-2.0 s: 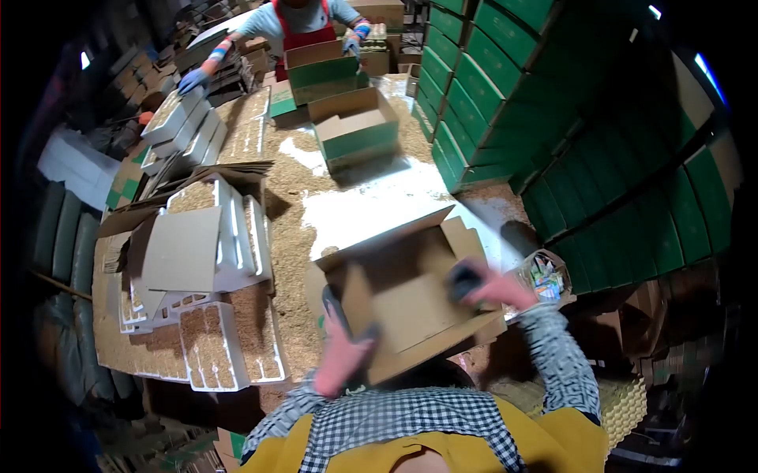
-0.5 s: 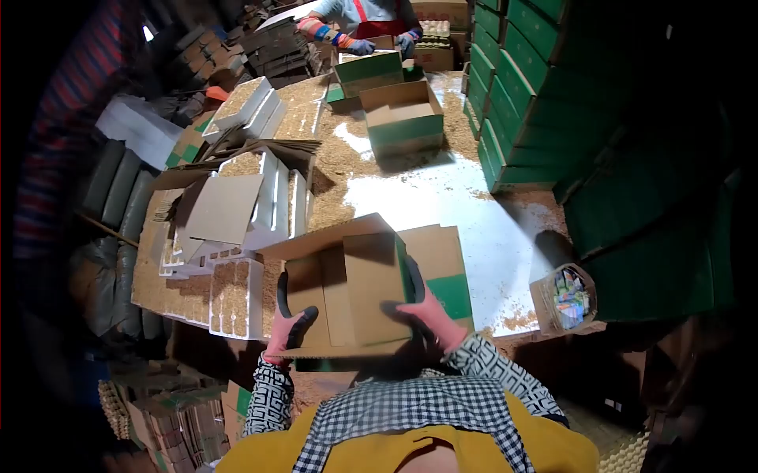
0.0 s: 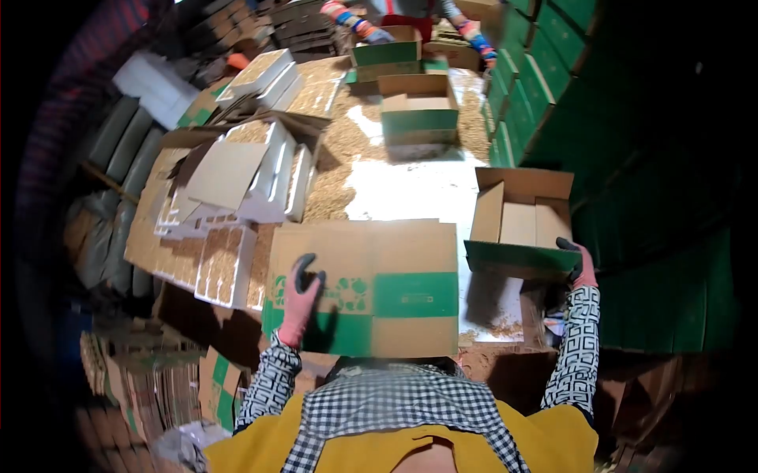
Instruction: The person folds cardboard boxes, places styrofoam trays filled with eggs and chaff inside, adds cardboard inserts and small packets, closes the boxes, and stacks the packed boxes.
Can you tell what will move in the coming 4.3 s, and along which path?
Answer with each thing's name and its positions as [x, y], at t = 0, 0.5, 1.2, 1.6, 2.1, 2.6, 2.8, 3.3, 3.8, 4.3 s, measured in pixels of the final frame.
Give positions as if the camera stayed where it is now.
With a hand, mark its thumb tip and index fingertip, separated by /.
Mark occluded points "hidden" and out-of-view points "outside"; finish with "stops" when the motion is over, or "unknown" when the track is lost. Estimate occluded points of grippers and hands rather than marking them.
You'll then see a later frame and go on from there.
green and brown cardboard box: [521, 225] [506, 230] stops
green and brown cardboard box: [367, 286] [359, 287] [296, 269] [309, 277] [329, 275] [340, 258] [346, 265] [354, 267] [349, 262] [349, 262]
white foam tray with chaff: [223, 263] [223, 263] [223, 263] [223, 263] [223, 263] [223, 263] [223, 263] [216, 267] [299, 174] [365, 253]
left hand: [322, 277]/[312, 258] [281, 261]/[265, 260] [205, 258]/[213, 234] [261, 280]/[260, 261] [274, 243]/[267, 222] [275, 252]/[268, 219] [235, 260]/[228, 244] [203, 290]/[200, 296] [234, 244]/[221, 217] [272, 236]/[272, 221]
right hand: [561, 240]/[555, 246] [442, 277]/[468, 262] [471, 222]/[489, 198] [395, 331]/[377, 268] [389, 342]/[353, 306] [440, 220]/[437, 209] [379, 238]/[391, 191] [375, 244]/[390, 190] [439, 156]/[391, 146] [414, 284]/[444, 246]

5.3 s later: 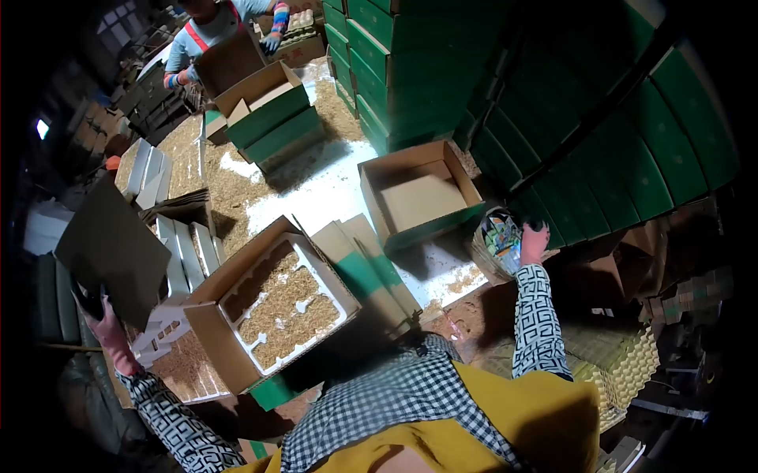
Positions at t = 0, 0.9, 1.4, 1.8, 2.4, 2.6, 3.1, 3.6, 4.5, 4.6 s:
green and brown cardboard box: [278, 307] [278, 307] [278, 307] [278, 307] [278, 307] [277, 302] [355, 236] [419, 174] stops
green and brown cardboard box: [361, 278] [361, 278] [361, 278] [361, 278] [361, 278] [361, 278] [361, 278] [361, 278] [288, 279] [281, 272]
flat cardboard insert: [112, 252] [158, 359] [212, 331] [246, 327] [216, 367] stops
small colorful packet: hidden [310, 273] [423, 185] hidden hidden hidden hidden hidden hidden hidden
left hand: [102, 296]/[79, 286] [170, 365]/[147, 362] [242, 364]/[236, 354] [275, 352]/[275, 332] [202, 373]/[194, 357] [263, 354]/[257, 332] [275, 287]/[278, 264] [390, 254]/[382, 236] [146, 351]/[150, 336] [143, 336]/[155, 324]
right hand: [519, 223]/[534, 220] [329, 259]/[325, 238] [426, 185]/[428, 171] [495, 200]/[516, 183] [292, 291]/[276, 257] [327, 264]/[328, 238] [435, 240]/[440, 199] [469, 173]/[466, 173] [344, 213]/[351, 193] [322, 192]/[328, 178]

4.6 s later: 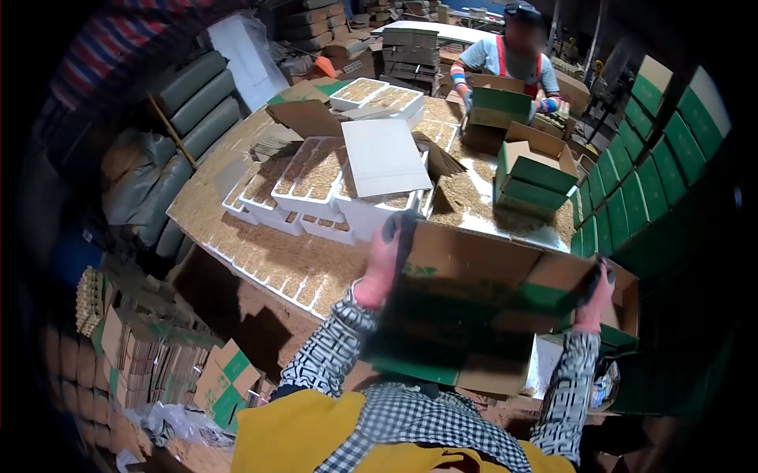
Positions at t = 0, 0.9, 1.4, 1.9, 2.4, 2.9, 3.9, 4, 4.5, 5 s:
green and brown cardboard box: [486, 284] [514, 312] [514, 310] [516, 302] [508, 308] [488, 311] [507, 308] stops
white foam tray with chaff: [335, 281] [335, 281] [335, 281] [337, 300] [414, 239] [572, 289] hidden hidden hidden hidden
flat cardboard insert: [385, 156] [385, 156] [385, 156] [385, 156] [385, 156] [385, 156] [413, 139] [458, 150] [457, 163] [452, 192]
small colorful packet: hidden hidden hidden hidden hidden hidden [618, 376] [615, 376] [645, 361] [639, 365]
left hand: [394, 217]/[405, 220] [459, 345]/[447, 293] [324, 304]/[300, 308] [316, 308]/[305, 306] [349, 268]/[362, 249] [491, 261]/[491, 234] [374, 153]/[371, 139] [419, 166]/[422, 152] [422, 227]/[421, 206] [418, 251]/[419, 230]
right hand: [601, 271]/[600, 265] [570, 308]/[562, 293] [552, 285]/[569, 253] [548, 284]/[568, 252] [564, 271]/[565, 248] [624, 316]/[622, 296] [614, 380]/[620, 384] [616, 377]/[622, 383] [640, 364]/[647, 364] [624, 379]/[631, 379]

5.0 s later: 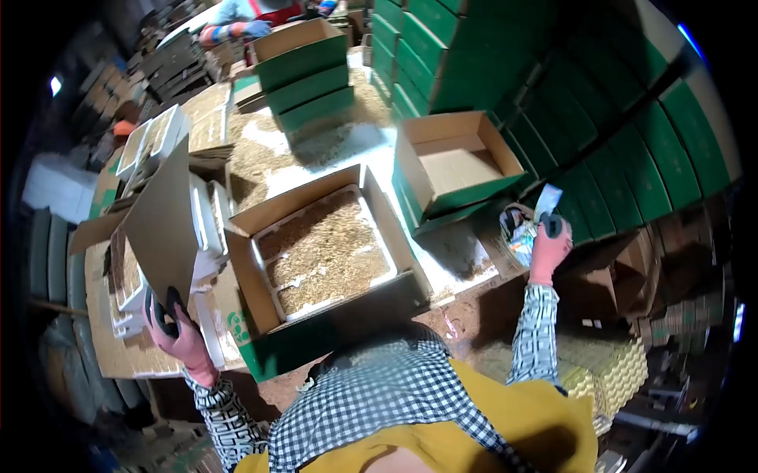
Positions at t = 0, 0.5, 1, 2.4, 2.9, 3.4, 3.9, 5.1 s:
green and brown cardboard box: [322, 260] [322, 260] [316, 254] [480, 137] stops
green and brown cardboard box: [256, 331] [256, 331] [256, 331] [256, 331] [245, 288] [260, 290] [284, 303] [271, 275]
white foam tray with chaff: [166, 231] [166, 231] [166, 231] [166, 231] [166, 231] [166, 231] [166, 231] [187, 213]
flat cardboard insert: [162, 225] [325, 249] [484, 145] stops
left hand: [172, 301]/[156, 287] [316, 308]/[323, 286] [303, 298]/[290, 264] [262, 264]/[242, 259] [165, 305]/[170, 287] [240, 350]/[228, 306] [182, 323]/[211, 290] [155, 289]/[159, 274]
right hand: [538, 226]/[548, 221] [347, 258]/[328, 227] [370, 241]/[362, 209] [554, 180]/[554, 164] [400, 205]/[408, 186] [338, 207]/[347, 155] [378, 285]/[348, 258] [309, 199]/[299, 178]

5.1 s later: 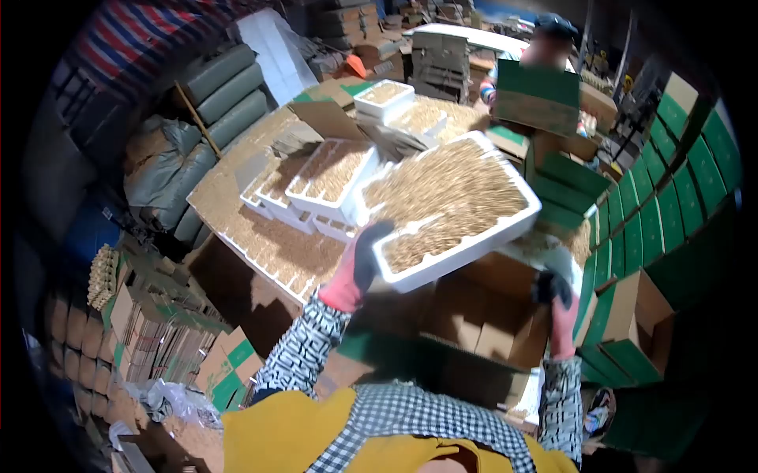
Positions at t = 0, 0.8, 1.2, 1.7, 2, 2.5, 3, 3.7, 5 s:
green and brown cardboard box: [480, 313] [479, 318] [479, 318] [479, 318] [479, 318] [479, 318] [479, 318] [488, 325] [655, 315]
white foam tray with chaff: [448, 207] [481, 312] [472, 321] [472, 321] [472, 321] [472, 321] [472, 321] hidden hidden
flat cardboard insert: hidden hidden [431, 148] [504, 202] [509, 230] [501, 194] [488, 276] [654, 317] [654, 317]
small colorful packet: hidden hidden hidden hidden [617, 410] [550, 331] hidden hidden hidden
left hand: [381, 232]/[390, 224] [418, 213]/[418, 195] [446, 154]/[448, 154] [467, 177]/[471, 167] [478, 199]/[487, 191] [448, 201]/[451, 188] [427, 295]/[440, 286] [424, 301]/[431, 281] [581, 327]/[579, 314]
right hand: [552, 293]/[550, 271] [521, 340]/[541, 321] [572, 378]/[596, 366] [602, 417]/[609, 409] [615, 422]/[620, 419] [560, 360]/[580, 339] [548, 324]/[545, 305] [525, 341]/[524, 317] [655, 371]/[656, 362]

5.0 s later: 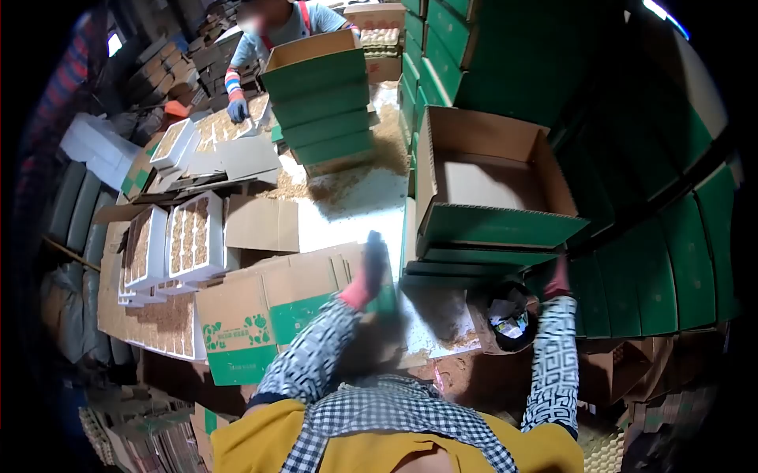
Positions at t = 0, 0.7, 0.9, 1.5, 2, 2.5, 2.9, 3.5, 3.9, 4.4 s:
green and brown cardboard box: [284, 313] [292, 316] [275, 294] [260, 350] [270, 313] [245, 316] [239, 301] [213, 331] [219, 297] [276, 309]
white foam tray with chaff: [193, 236] [193, 236] [193, 236] [193, 236] [193, 236] [193, 236] [192, 235] [200, 243] [259, 297] [292, 306]
flat cardboard insert: [261, 223] [261, 223] [261, 223] [261, 223] [261, 223] [261, 223] [261, 223] [261, 223] [261, 223] [278, 228]
left hand: [389, 251]/[390, 235] [210, 305]/[202, 300] [207, 277]/[201, 270] [223, 374]/[232, 356] [198, 317]/[206, 301] [205, 297]/[210, 284] [187, 258]/[192, 255] [145, 265]/[169, 249] [209, 285]/[205, 265] [256, 220]/[259, 207]
right hand: [543, 246]/[542, 232] [319, 299]/[341, 280] [316, 279]/[356, 263] [281, 291]/[296, 243] [316, 375]/[284, 352] [279, 267]/[292, 228] [286, 270]/[289, 226] [269, 233]/[269, 213] [267, 317]/[295, 270] [314, 305]/[337, 287]

